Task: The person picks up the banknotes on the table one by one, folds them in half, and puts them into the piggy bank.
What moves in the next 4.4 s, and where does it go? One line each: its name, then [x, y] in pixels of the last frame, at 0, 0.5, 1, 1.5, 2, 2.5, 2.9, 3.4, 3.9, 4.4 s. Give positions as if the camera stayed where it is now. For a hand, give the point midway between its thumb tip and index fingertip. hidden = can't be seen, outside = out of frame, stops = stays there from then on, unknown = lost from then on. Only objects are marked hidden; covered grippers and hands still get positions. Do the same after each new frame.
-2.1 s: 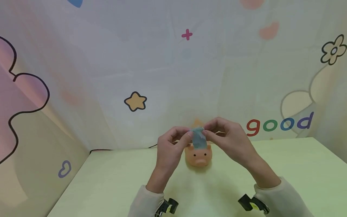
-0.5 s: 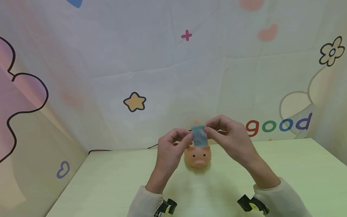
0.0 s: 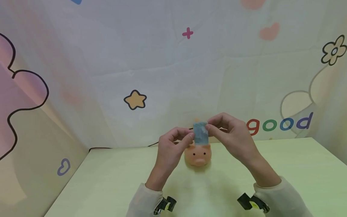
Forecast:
folded blue banknote: [201, 134] [201, 133] [201, 132] [201, 132] [203, 131] [204, 130] [206, 129] [207, 129] [204, 133] [202, 136]
left hand: [194, 133] [195, 134] [196, 135] [197, 136] [197, 136] [198, 138] [199, 137] [201, 138] [198, 135] [199, 135]
right hand: [206, 126] [206, 125] [206, 124] [207, 123] [208, 122] [210, 121] [212, 122] [213, 121] [207, 125] [203, 128]

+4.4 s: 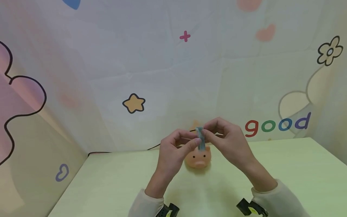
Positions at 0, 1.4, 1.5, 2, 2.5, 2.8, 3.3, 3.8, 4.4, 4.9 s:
folded blue banknote: [201, 139] [196, 146] [196, 146] [197, 147] [198, 145] [198, 144] stops
right hand: [201, 131] [196, 137] [196, 137] [197, 137] [198, 135] [199, 134] stops

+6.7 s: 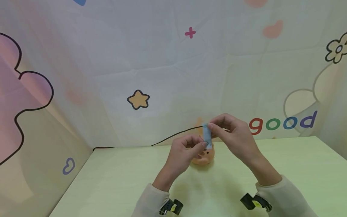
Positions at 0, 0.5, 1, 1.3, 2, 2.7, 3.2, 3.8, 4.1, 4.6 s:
folded blue banknote: [207, 136] [209, 134] [209, 133] [213, 130] [208, 121] [203, 125] [202, 130] [202, 133] stops
left hand: [206, 143] [206, 143] [203, 141] [193, 134] [195, 131] [199, 138] stops
right hand: [208, 126] [210, 124] [212, 124] [216, 120] [211, 114] [205, 117] [203, 121] stops

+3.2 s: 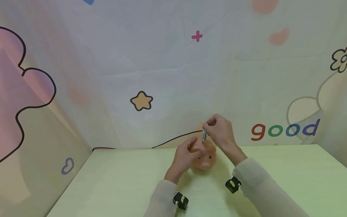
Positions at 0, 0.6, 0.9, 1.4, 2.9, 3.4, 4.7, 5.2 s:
folded blue banknote: [204, 134] [204, 136] [204, 137] [204, 137] [202, 137] [202, 139] stops
right hand: [206, 124] [205, 126] [204, 126] [206, 126] [203, 132] [203, 134] [203, 139] [203, 140]

